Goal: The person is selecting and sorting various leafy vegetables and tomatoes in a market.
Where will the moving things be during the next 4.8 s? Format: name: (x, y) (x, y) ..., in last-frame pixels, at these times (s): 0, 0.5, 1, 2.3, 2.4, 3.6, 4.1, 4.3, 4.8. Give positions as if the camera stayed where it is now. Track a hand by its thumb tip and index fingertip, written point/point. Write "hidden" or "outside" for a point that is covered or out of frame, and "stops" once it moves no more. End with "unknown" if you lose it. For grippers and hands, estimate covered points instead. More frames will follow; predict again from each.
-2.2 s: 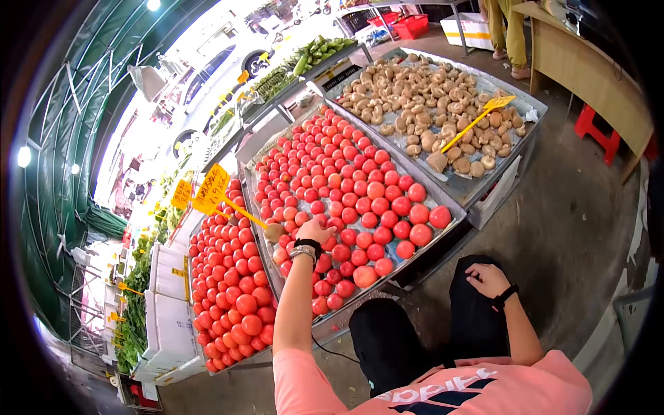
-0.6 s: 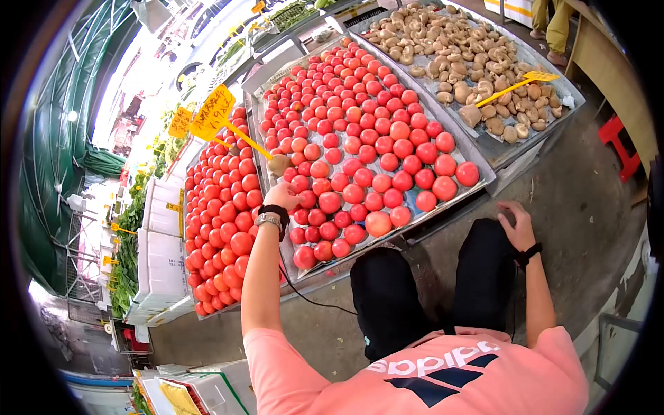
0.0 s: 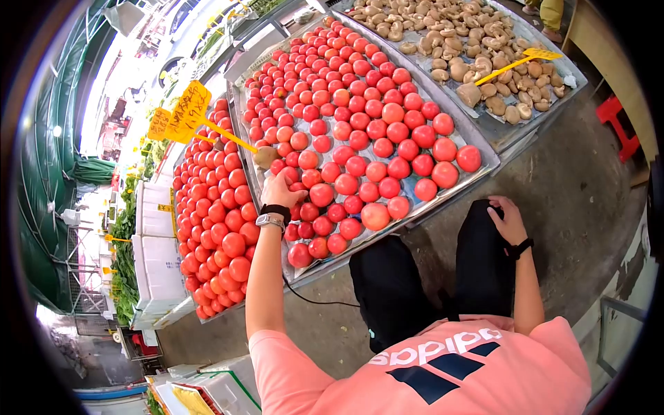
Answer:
left hand: (305, 195)/(289, 182) (303, 193)/(287, 184) (304, 192)/(289, 179) (290, 179)/(289, 172) (275, 183)/(274, 176) (296, 213)/(281, 211) (288, 201)/(271, 200) (286, 204)/(270, 199) (295, 178)/(283, 167)
right hand: (490, 210)/(491, 200) (497, 185)/(491, 181) (491, 188)/(485, 187) (494, 195)/(490, 196) (494, 195)/(490, 195) (489, 197)/(487, 196) stops

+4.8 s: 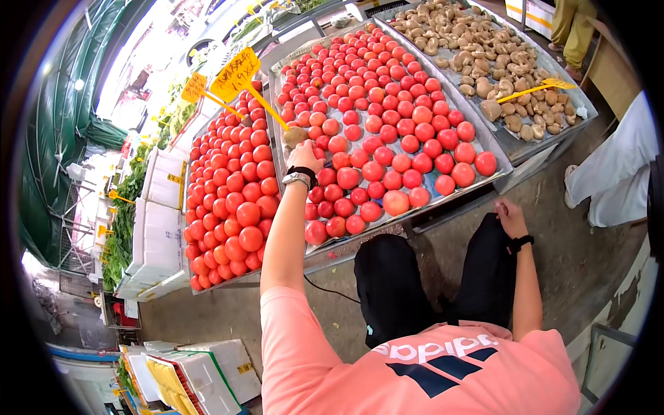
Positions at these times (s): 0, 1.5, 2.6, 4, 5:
red tomato: (353, 133) (357, 130) (358, 129) (345, 143) (329, 144)
left hand: (323, 159)/(312, 147) (358, 135)/(350, 119) (361, 134)/(351, 122) (349, 141)/(332, 133) (330, 154)/(325, 139)

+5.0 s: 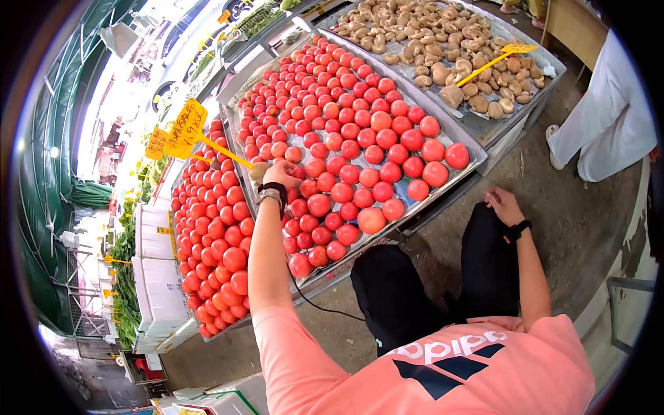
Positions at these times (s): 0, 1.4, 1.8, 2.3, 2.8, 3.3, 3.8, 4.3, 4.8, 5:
left hand: (298, 183)/(290, 168) (309, 146)/(300, 137) (312, 138)/(300, 136) (300, 142)/(292, 140) (300, 144)/(290, 139) (296, 147)/(285, 143) (295, 146)/(282, 143) (297, 149)/(291, 145) (304, 254)/(297, 248) (315, 292)/(304, 281)
right hand: (488, 194)/(487, 195) (494, 199)/(492, 199) (495, 203)/(493, 202) (494, 203)/(493, 202) (494, 204)/(492, 203) (494, 203)/(492, 202) (495, 205)/(493, 204) (489, 208)/(487, 205) (501, 167)/(498, 165) (447, 131)/(447, 127)

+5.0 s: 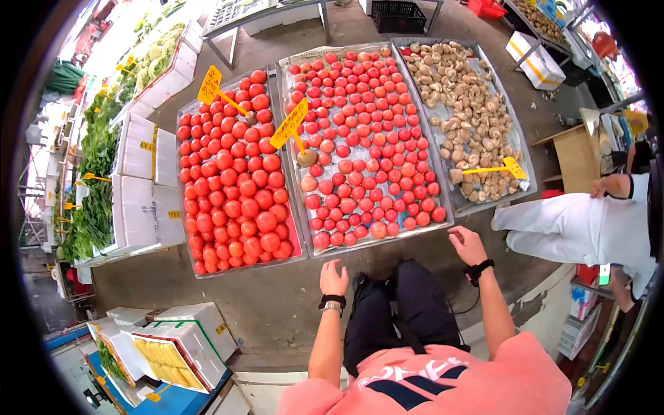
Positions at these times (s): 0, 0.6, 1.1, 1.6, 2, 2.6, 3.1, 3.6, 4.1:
small red tomato: hidden (364, 139) (360, 143) (359, 151) stops
left hand: (344, 268)/(337, 259) (348, 248)/(333, 234) (338, 244)/(324, 232) (322, 253)/(316, 246) (327, 244)/(317, 234) stops
right hand: (451, 235)/(451, 231) (363, 145)/(363, 136) (358, 144)/(360, 137) (359, 156)/(362, 147) (356, 155)/(359, 145) (354, 148)/(353, 137) (351, 142)/(346, 141) (361, 148)/(354, 142) (366, 152)/(356, 142)

